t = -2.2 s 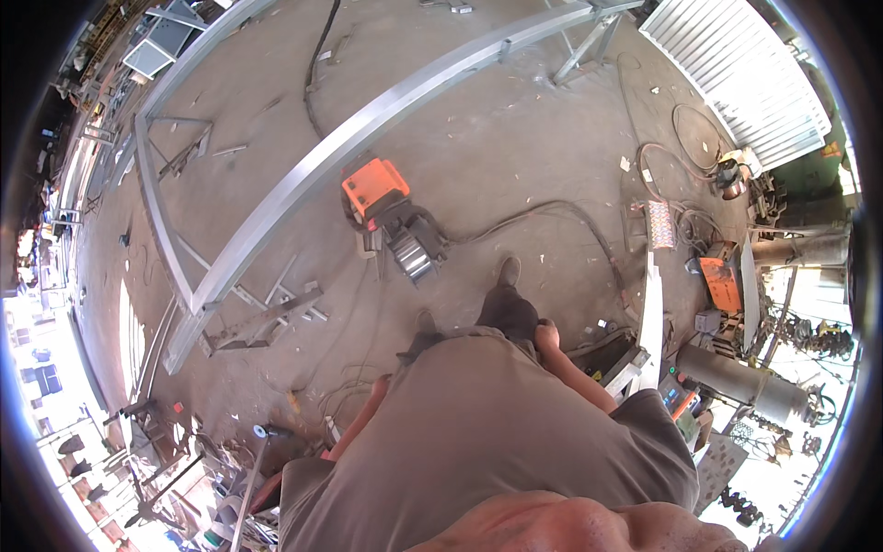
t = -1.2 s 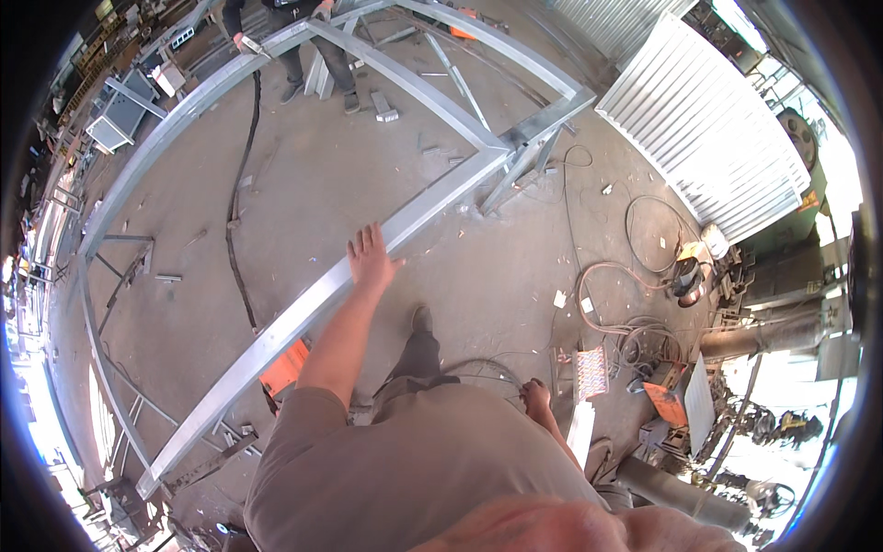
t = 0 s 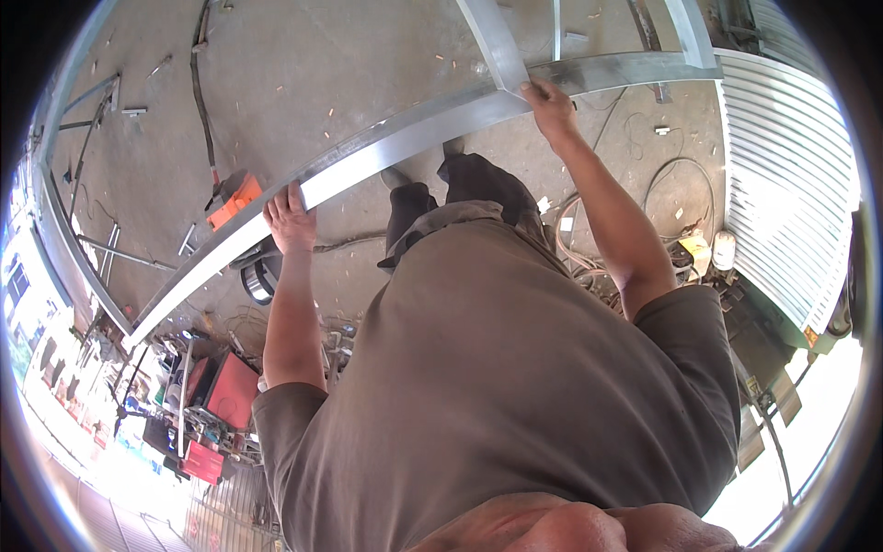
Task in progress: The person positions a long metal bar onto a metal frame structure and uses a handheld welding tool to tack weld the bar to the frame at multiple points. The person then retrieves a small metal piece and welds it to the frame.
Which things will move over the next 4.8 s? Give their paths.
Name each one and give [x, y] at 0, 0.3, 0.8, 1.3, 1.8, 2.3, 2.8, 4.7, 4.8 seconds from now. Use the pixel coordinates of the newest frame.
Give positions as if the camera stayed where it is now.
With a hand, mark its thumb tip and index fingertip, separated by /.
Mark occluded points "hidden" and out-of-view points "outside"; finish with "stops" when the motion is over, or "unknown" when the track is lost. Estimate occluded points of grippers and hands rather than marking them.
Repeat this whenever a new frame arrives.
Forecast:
left hand: [311, 203]/[292, 178] [311, 206]/[292, 180] [311, 205]/[292, 179] [309, 204]/[296, 182] [314, 203]/[299, 179] [314, 199]/[302, 175] [313, 194]/[307, 169] stops
right hand: [522, 85]/[528, 81] [527, 75]/[532, 72] [502, 59]/[509, 41] [503, 63]/[513, 43] [505, 61]/[513, 43] [508, 57]/[517, 42] [511, 53]/[521, 40] [516, 47]/[535, 36] [515, 48]/[535, 36]

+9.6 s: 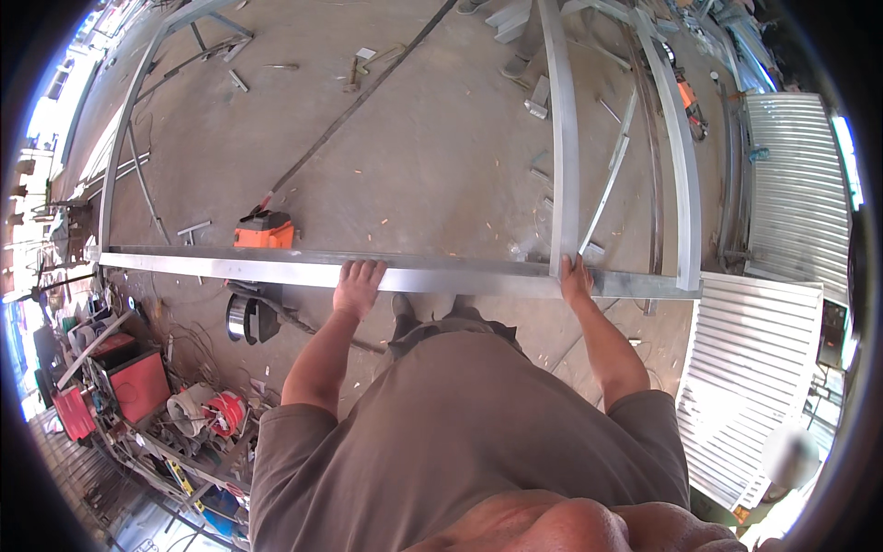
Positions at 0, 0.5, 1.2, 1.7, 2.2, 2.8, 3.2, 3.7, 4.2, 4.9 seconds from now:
handheld welding gun with red grip and black cable: outside outside outside outside outside outside outside outside outside [483, 48]
left hand: [374, 285]/[381, 262] [375, 284]/[381, 261] [374, 285]/[384, 263] [375, 284]/[382, 261] [375, 284]/[381, 261] [379, 281]/[388, 259] [390, 283]/[382, 251] [345, 249]/[329, 237] stops
right hand: [564, 256]/[575, 253] [565, 255]/[576, 252] [568, 254]/[580, 251] [566, 255]/[577, 253] [565, 255]/[576, 251] [569, 251]/[582, 245] [523, 191]/[542, 172] [417, 63]/[444, 49] [462, 15]/[472, 14] [494, 108]/[506, 82]

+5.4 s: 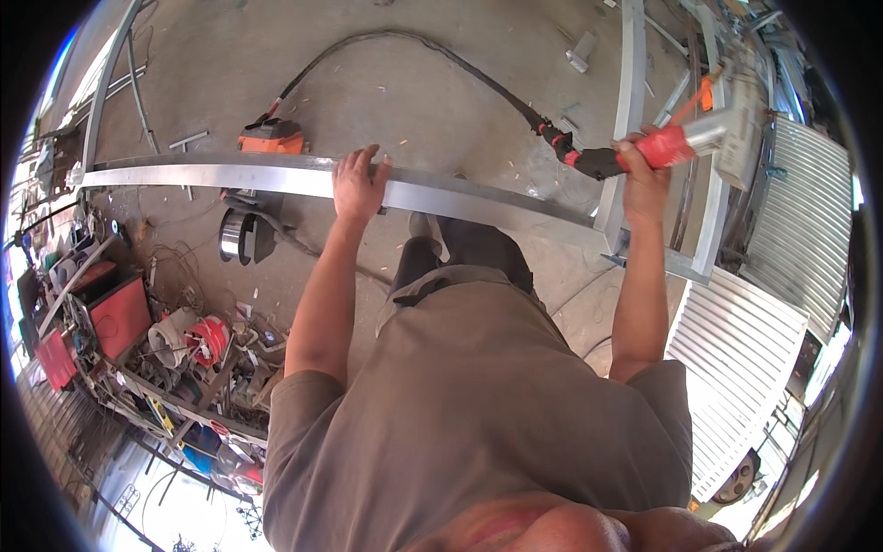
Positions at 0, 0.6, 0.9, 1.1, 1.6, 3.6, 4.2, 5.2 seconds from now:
handheld welding gun with red grip and black cable: [693, 139] [516, 90] [523, 112] [529, 145] [533, 190] [814, 358] [632, 170] [609, 168]
left hand: [391, 162]/[377, 147] [515, 129]/[500, 124] [502, 155]/[498, 152] [504, 184]/[496, 182] [517, 215]/[501, 218] [572, 308]/[571, 298] [564, 322]/[570, 310] [566, 323]/[570, 311]
right hand: [621, 142]/[636, 126] [491, 156]/[495, 137] [542, 258]/[534, 244] [539, 296]/[535, 291] [475, 239]/[478, 236] unknown

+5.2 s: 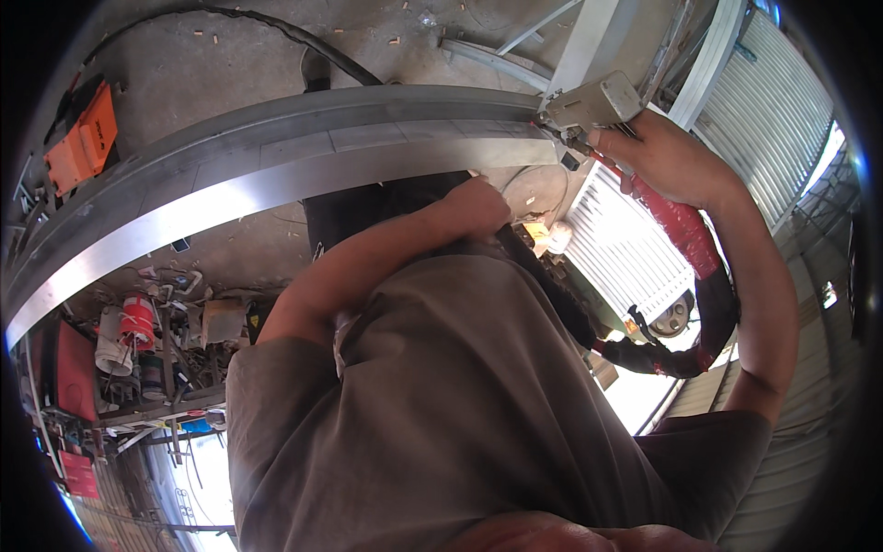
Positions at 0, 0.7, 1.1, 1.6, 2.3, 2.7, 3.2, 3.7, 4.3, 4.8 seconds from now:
handheld welding gun with red grip and black cable: [617, 127] [607, 123] [606, 123] [607, 124] [611, 125] [615, 126] [615, 126] [617, 115] [606, 113] [604, 114]

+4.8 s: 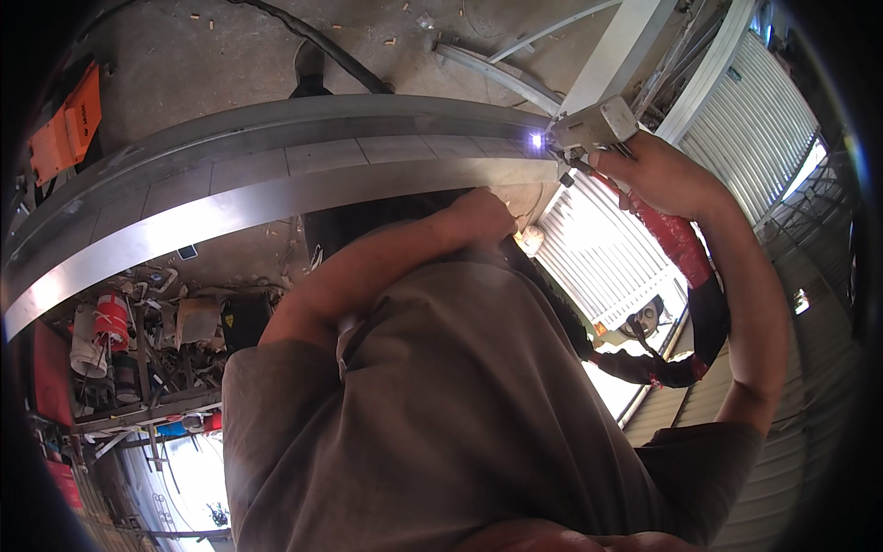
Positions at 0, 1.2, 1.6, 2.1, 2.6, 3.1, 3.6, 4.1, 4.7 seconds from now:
handheld welding gun with red grip and black cable: [614, 144] [616, 144] [627, 145] [618, 134] [611, 129] [605, 129] [605, 129] [607, 130] [689, 162]
left hand: [493, 244]/[495, 234] [504, 255]/[500, 237] [506, 258]/[502, 238] [501, 258]/[495, 238] [502, 252]/[495, 236] [503, 252]/[501, 235] [503, 248]/[505, 233] [502, 247]/[505, 230] [490, 244]/[490, 225]
right hand: [593, 158]/[602, 158] [596, 160]/[600, 159] [606, 161]/[608, 159] [598, 150]/[604, 151] [589, 145]/[600, 155] [583, 146]/[597, 151] [581, 147]/[591, 146] [584, 148]/[589, 142] [676, 186]/[670, 188]

